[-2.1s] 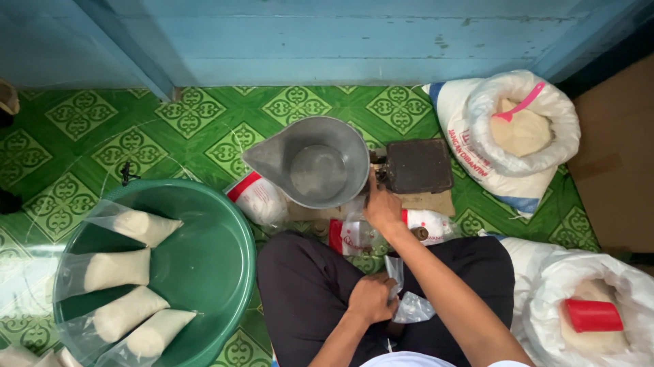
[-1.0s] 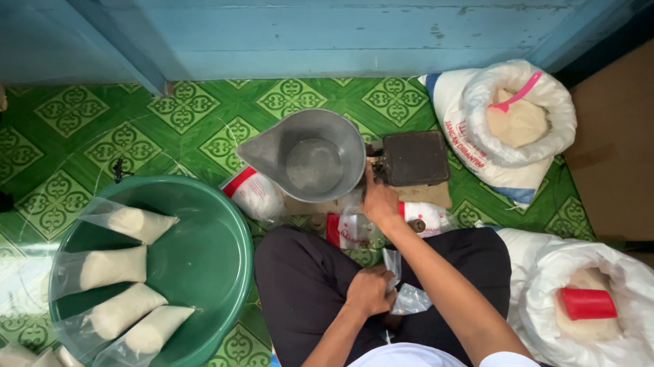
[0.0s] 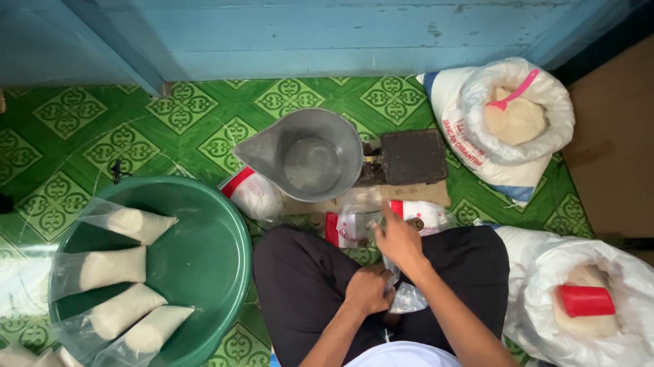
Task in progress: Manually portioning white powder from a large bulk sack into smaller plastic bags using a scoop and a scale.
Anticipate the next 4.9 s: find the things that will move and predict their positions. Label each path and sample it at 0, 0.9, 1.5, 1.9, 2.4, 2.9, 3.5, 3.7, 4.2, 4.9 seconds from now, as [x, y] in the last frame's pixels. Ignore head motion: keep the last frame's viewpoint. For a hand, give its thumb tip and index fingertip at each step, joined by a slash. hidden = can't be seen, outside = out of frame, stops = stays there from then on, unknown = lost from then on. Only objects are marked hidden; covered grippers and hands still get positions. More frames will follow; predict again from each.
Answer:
clear plastic bag: [404, 291] [402, 289] [382, 286] stops
left hand: [391, 291]/[389, 277] [404, 286]/[385, 273] [320, 215]/[281, 207] [306, 197]/[269, 190] [300, 198]/[268, 183] [299, 198]/[272, 181] [297, 195]/[270, 180] [292, 198]/[256, 192] [369, 186]/[369, 185] [363, 159]/[360, 166]
right hand: [375, 224]/[385, 201] [415, 227]/[417, 214] [430, 180]/[452, 175] [430, 178]/[450, 173] [429, 177]/[449, 167] [432, 178]/[447, 169] [432, 179]/[450, 172] [441, 191]/[461, 181] [453, 234]/[459, 225] [454, 230]/[452, 224]

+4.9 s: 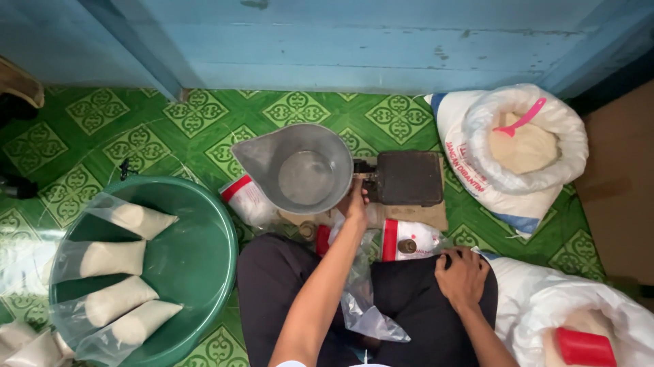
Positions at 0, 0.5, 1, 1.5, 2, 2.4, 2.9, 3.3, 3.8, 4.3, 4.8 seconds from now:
left hand: [360, 177]/[356, 183] [360, 175]/[360, 182] [361, 175]/[356, 179] [359, 175]/[355, 179] [360, 176]/[355, 180] [360, 176]/[356, 179] [367, 209]/[367, 212] [391, 273]/[396, 270] [388, 331]/[395, 334] [369, 332]/[374, 334] [365, 328]/[373, 331]
right hand: [445, 257]/[444, 251] [444, 257]/[444, 251] [443, 255]/[443, 254] [443, 255]/[443, 254] [443, 255]/[443, 254] [443, 254]/[443, 254] [442, 254]/[443, 254] [441, 256]/[443, 250] [442, 257]/[442, 251] [367, 235]/[365, 240] [313, 238]/[313, 232]

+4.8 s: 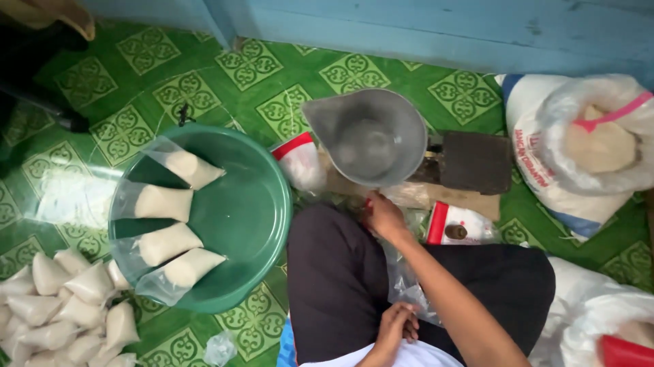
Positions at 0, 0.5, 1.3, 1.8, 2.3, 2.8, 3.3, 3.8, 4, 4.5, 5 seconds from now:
large brass weight: [357, 205] [357, 203] [486, 164] [489, 156] [488, 157] [485, 159] [483, 158] [482, 159] [484, 156] [481, 162] [481, 162]
left hand: [409, 306]/[417, 310] [410, 311]/[415, 309] [415, 309]/[424, 309] [413, 308]/[421, 310] [413, 306]/[421, 309] [413, 307]/[422, 309] [414, 306]/[423, 309] [414, 305]/[422, 308] [424, 307]/[429, 315] [479, 274]/[476, 238] [454, 236]/[441, 220]
right hand: [368, 211]/[367, 204] [363, 207]/[359, 195] [496, 168]/[497, 159] [500, 159]/[501, 148] [497, 160]/[499, 151] [494, 162]/[499, 150] [494, 162]/[498, 150] [492, 163]/[496, 149] [492, 160]/[503, 153] [463, 242]/[443, 240] [432, 295]/[439, 251]

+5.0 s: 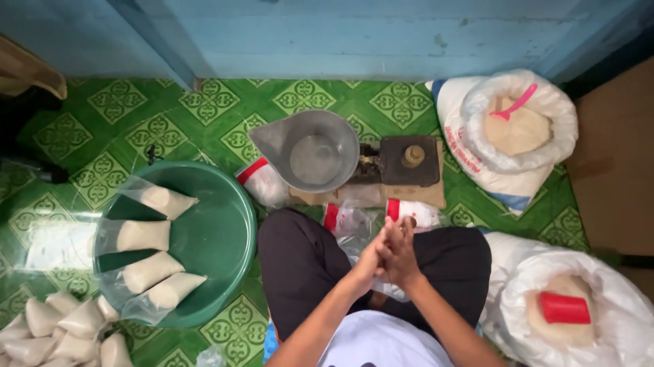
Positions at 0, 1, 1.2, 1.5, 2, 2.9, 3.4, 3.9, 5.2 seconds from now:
clear plastic bag: [356, 251] [356, 251] [356, 251] [356, 251] [373, 260] [427, 235] [427, 230] [416, 230] [426, 235]
left hand: [379, 220]/[370, 209] [325, 258]/[320, 245] [317, 261]/[311, 247] [327, 269]/[320, 255] [375, 293]/[371, 250] [351, 247]/[349, 239] [343, 231]/[339, 220] [320, 234]/[317, 223] [333, 232]/[323, 220]
right hand: [375, 273]/[374, 235] [389, 249]/[389, 250] [395, 246]/[396, 237] [386, 259]/[392, 241] [391, 275]/[390, 275] [495, 213]/[494, 207] [506, 215]/[501, 210] [467, 246]/[481, 211] [491, 244]/[486, 215]

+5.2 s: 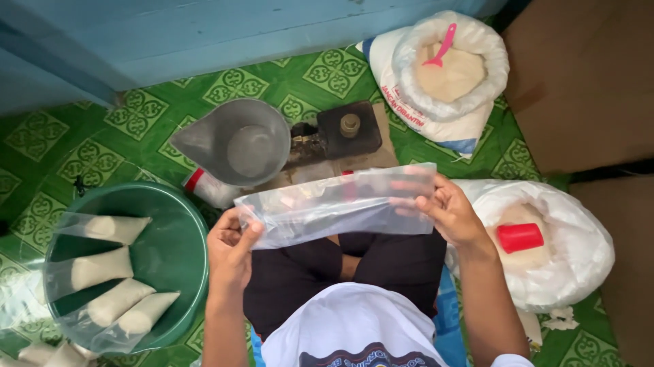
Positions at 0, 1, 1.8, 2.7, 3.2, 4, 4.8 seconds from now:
clear plastic bag: [335, 206] [369, 192] [392, 180] [465, 193] [478, 194] [474, 192] [491, 187]
red plastic cup: [519, 238] [519, 238] [519, 238] [520, 235] [507, 233] [532, 243] [502, 240]
left hand: [261, 223]/[250, 212] [374, 195]/[360, 184] [379, 189]/[388, 181] [467, 209]/[476, 195] [487, 220]/[495, 199] [483, 223]/[492, 203] [504, 222]/[514, 203]
right hand: [414, 197]/[408, 169] [380, 196]/[379, 196] [421, 193]/[420, 190] [534, 235]/[553, 224] [504, 244]/[537, 233] [525, 249]/[566, 247] [495, 237]/[521, 249]

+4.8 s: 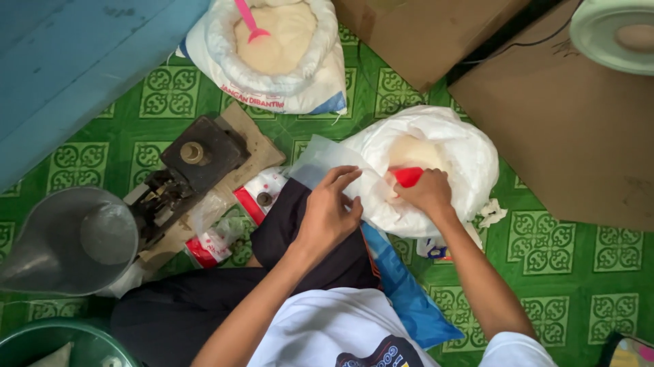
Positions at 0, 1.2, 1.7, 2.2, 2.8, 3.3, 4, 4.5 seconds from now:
clear plastic bag: [332, 168] [418, 163] [424, 160] [417, 153] [389, 149] [387, 155] [361, 162] [369, 161]
red plastic cup: [409, 177] [466, 161] [474, 161] [470, 151] [436, 145] [458, 148] [412, 154] [406, 171]
left hand: [356, 199]/[360, 173] [420, 176]/[419, 142] [427, 174]/[424, 140] [428, 161]/[419, 134] [408, 169]/[396, 128] [394, 173]/[384, 136] [357, 183]/[351, 138] [367, 181]/[362, 139]
right hand: [391, 187]/[422, 182] [471, 159]/[487, 161] [453, 159]/[500, 154] [435, 156]/[502, 138] [404, 152]/[473, 131] [450, 140]/[492, 137] [402, 173]/[421, 145] [393, 187]/[412, 176]

